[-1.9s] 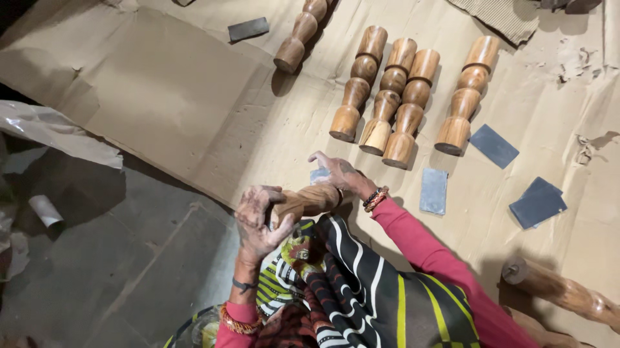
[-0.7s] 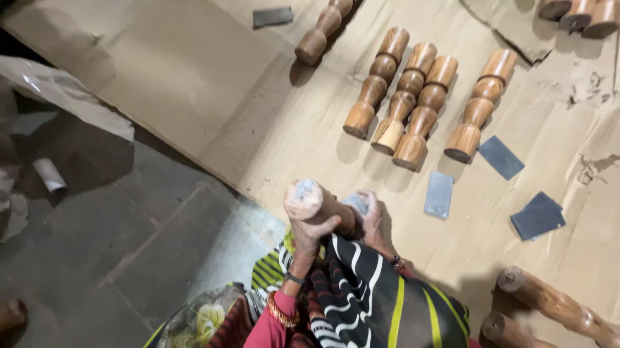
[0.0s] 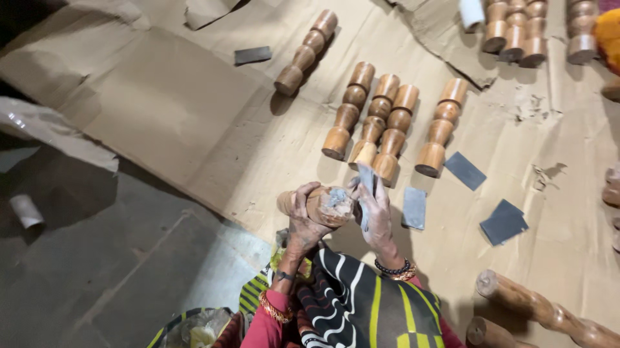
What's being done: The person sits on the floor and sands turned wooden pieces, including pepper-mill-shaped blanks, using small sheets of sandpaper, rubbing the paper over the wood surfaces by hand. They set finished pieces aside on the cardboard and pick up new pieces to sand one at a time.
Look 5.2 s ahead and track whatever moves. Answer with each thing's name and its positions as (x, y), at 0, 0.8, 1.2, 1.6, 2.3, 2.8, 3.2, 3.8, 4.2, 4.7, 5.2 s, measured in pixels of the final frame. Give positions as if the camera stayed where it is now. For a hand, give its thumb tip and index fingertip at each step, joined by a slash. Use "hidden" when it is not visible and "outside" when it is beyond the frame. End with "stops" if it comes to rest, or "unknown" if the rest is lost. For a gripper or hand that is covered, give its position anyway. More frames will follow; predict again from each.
turned wooden leg: (316, 205) (318, 204) (310, 188) (352, 195) (532, 290) (579, 314) (577, 295) (581, 288) outside outside outside
turned wooden leg: (494, 335) (494, 335) (494, 335) (494, 335) (494, 335) (494, 335) (494, 335) (494, 335) (494, 335) outside outside
small grey sandpaper sheet: (366, 186) (335, 156) (390, 199) (440, 239) (520, 302) (571, 318) (554, 296) (543, 295) (527, 304) (506, 315) (486, 345)
left hand: (342, 222)/(317, 185) (343, 222)/(324, 186) (322, 213)/(300, 172) (352, 203)/(345, 172) (338, 238)/(339, 228) (323, 248)/(325, 239) (323, 249)/(324, 241) (314, 233)/(316, 243) (307, 248)/(309, 244) (304, 265)/(317, 252) (309, 260)/(316, 248)
right hand: (362, 185)/(359, 169) (322, 164)/(319, 159) (303, 226)/(311, 196) (337, 237)/(353, 210) (525, 274)/(535, 278) (584, 297)/(594, 316) (546, 282)/(578, 299) (517, 275)/(563, 288) (588, 315)/(608, 327) (496, 319)/(504, 308) outside/(489, 327)

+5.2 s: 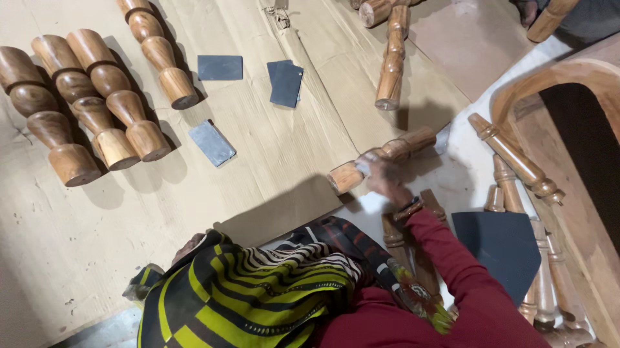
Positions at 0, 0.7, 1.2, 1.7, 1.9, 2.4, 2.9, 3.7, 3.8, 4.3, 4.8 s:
turned wooden leg: (384, 159) (410, 112) (410, 121) stops
small grey sandpaper sheet: (365, 165) (399, 108) (279, 173) (181, 109) (162, 123) (184, 134) (203, 154) (203, 148) (203, 149) (203, 121) (162, 111)
left hand: (212, 252)/(210, 237) (208, 243)/(206, 231) (223, 235)/(214, 225) (210, 250)/(207, 239) (217, 256)/(209, 251) (212, 249)/(205, 252) (190, 283)/(178, 278) (213, 277)/(203, 267) (222, 273)/(212, 263) (234, 274)/(227, 265) (222, 265)/(217, 256)
right hand: (368, 171)/(358, 153) (402, 106)/(399, 101) (274, 177)/(268, 166) (164, 116)/(175, 99) (142, 133)/(164, 106) (165, 153)/(179, 121) (190, 162)/(195, 137) (184, 153)/(190, 133) (184, 153)/(190, 133) (184, 116)/(195, 113) (144, 121)/(166, 88)

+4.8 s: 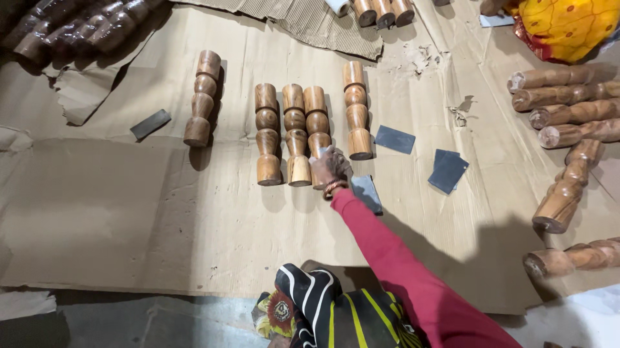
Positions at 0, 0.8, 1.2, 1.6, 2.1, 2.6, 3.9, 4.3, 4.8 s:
turned wooden leg: (319, 136) (288, 206) (245, 267) (261, 261) (262, 266) (259, 236) (267, 233) (269, 244) (269, 240)
small grey sandpaper sheet: (323, 153) (318, 214) (295, 225) (269, 237) (258, 232) (246, 227) (200, 143) (232, 227) hidden
left hand: (304, 302)/(301, 291) (230, 283)/(226, 269) (187, 286)/(182, 276) (200, 276)/(206, 272) (222, 266)/(223, 264) (210, 222)/(210, 223) (217, 202)/(218, 203) (218, 228)/(217, 235) (238, 226)/(233, 217)
right hand: (307, 155)/(334, 138) (309, 235)/(311, 204) (286, 263)/(263, 234) (251, 250)/(241, 244) (293, 230)/(294, 234) (238, 242)/(241, 222) (197, 141)/(192, 138) (238, 236)/(232, 217) (255, 224)/(247, 231)

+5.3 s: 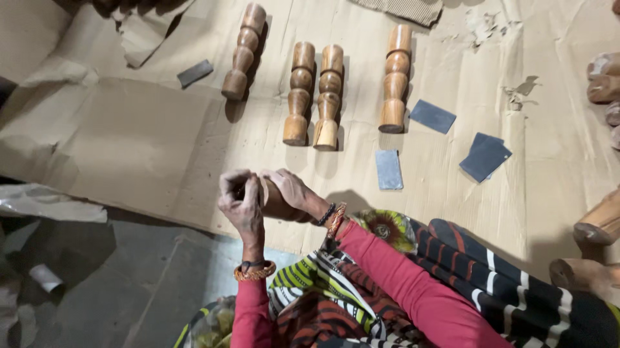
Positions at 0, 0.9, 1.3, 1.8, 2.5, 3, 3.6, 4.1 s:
turned wooden leg: (281, 201) (269, 217) (260, 220) (258, 197) (257, 198) (270, 224) (259, 214) (257, 220)
small grey sandpaper sheet: hidden hidden (261, 206) (261, 187) hidden hidden (263, 205) (269, 215)
left hand: (252, 176)/(247, 177) (225, 201)/(224, 196) (242, 208)/(214, 202) (241, 194)/(208, 184) (251, 195)/(227, 179) (247, 222)/(256, 210) (221, 196)/(224, 193) (192, 213)/(191, 206)
right hand: (263, 184)/(259, 175) (273, 198)/(264, 190) (269, 212)/(262, 191) (250, 215)/(260, 176) (263, 224)/(259, 196) (286, 241)/(266, 227) (257, 238)/(246, 203) (266, 232)/(266, 202)

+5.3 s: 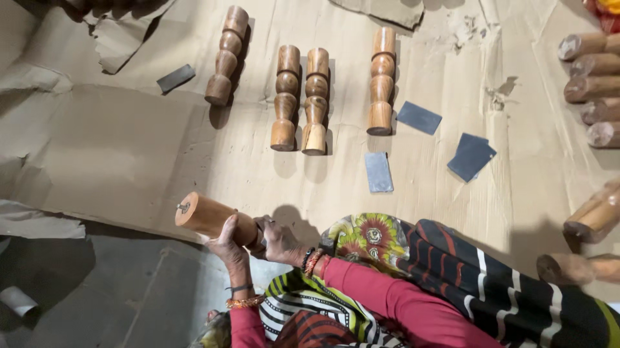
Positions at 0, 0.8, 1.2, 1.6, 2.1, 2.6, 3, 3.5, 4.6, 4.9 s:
turned wooden leg: (228, 224) (239, 217) (245, 205) (231, 210) (228, 223) (213, 225) (206, 228) (204, 232) (238, 219) (270, 215)
left hand: (233, 217)/(208, 210) (226, 219)/(200, 210) (247, 212)/(232, 190) (255, 209)/(214, 210) (221, 228)/(222, 202) (222, 224)/(225, 214) (202, 227)/(222, 209) (198, 238)/(211, 217) (219, 210)/(240, 198) (231, 227)/(246, 200)
right hand: (255, 250)/(259, 221) (271, 223)/(270, 201) (277, 229)/(274, 212) (270, 228)/(272, 206) (271, 242)/(269, 240) (258, 265)/(257, 242) (254, 268)/(246, 248) (262, 264)/(245, 250) (249, 209)/(250, 197) (231, 238)/(239, 223)

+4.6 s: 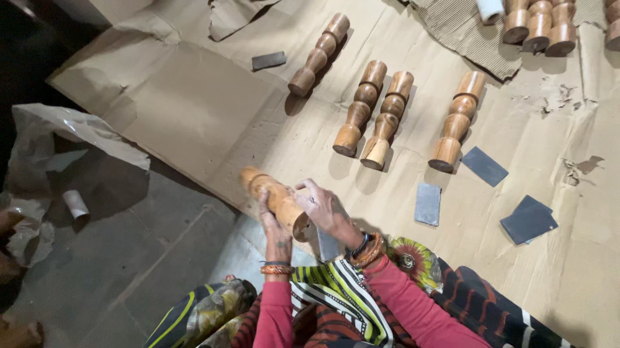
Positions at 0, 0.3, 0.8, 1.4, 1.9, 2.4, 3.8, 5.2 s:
turned wooden leg: (277, 202) (309, 208) (286, 185) (283, 188) (280, 173) (277, 167) (297, 175) (318, 160)
small grey sandpaper sheet: (327, 245) (327, 245) (327, 245) (327, 245) (327, 245) (327, 245) (388, 208) (289, 189)
left hand: (264, 188)/(283, 185) (267, 207)/(288, 188) (296, 195)/(282, 170) (292, 186)/(282, 169) (299, 178)/(284, 159) (300, 175)/(282, 153) (321, 177)/(301, 161) (337, 167)/(323, 149)
right hand: (293, 196)/(296, 186) (275, 214)/(286, 203) (263, 183)/(271, 169) (311, 132)/(311, 129) (452, 190)/(475, 196) (438, 198)/(466, 202) (351, 215)/(362, 196) (339, 180)/(325, 149)

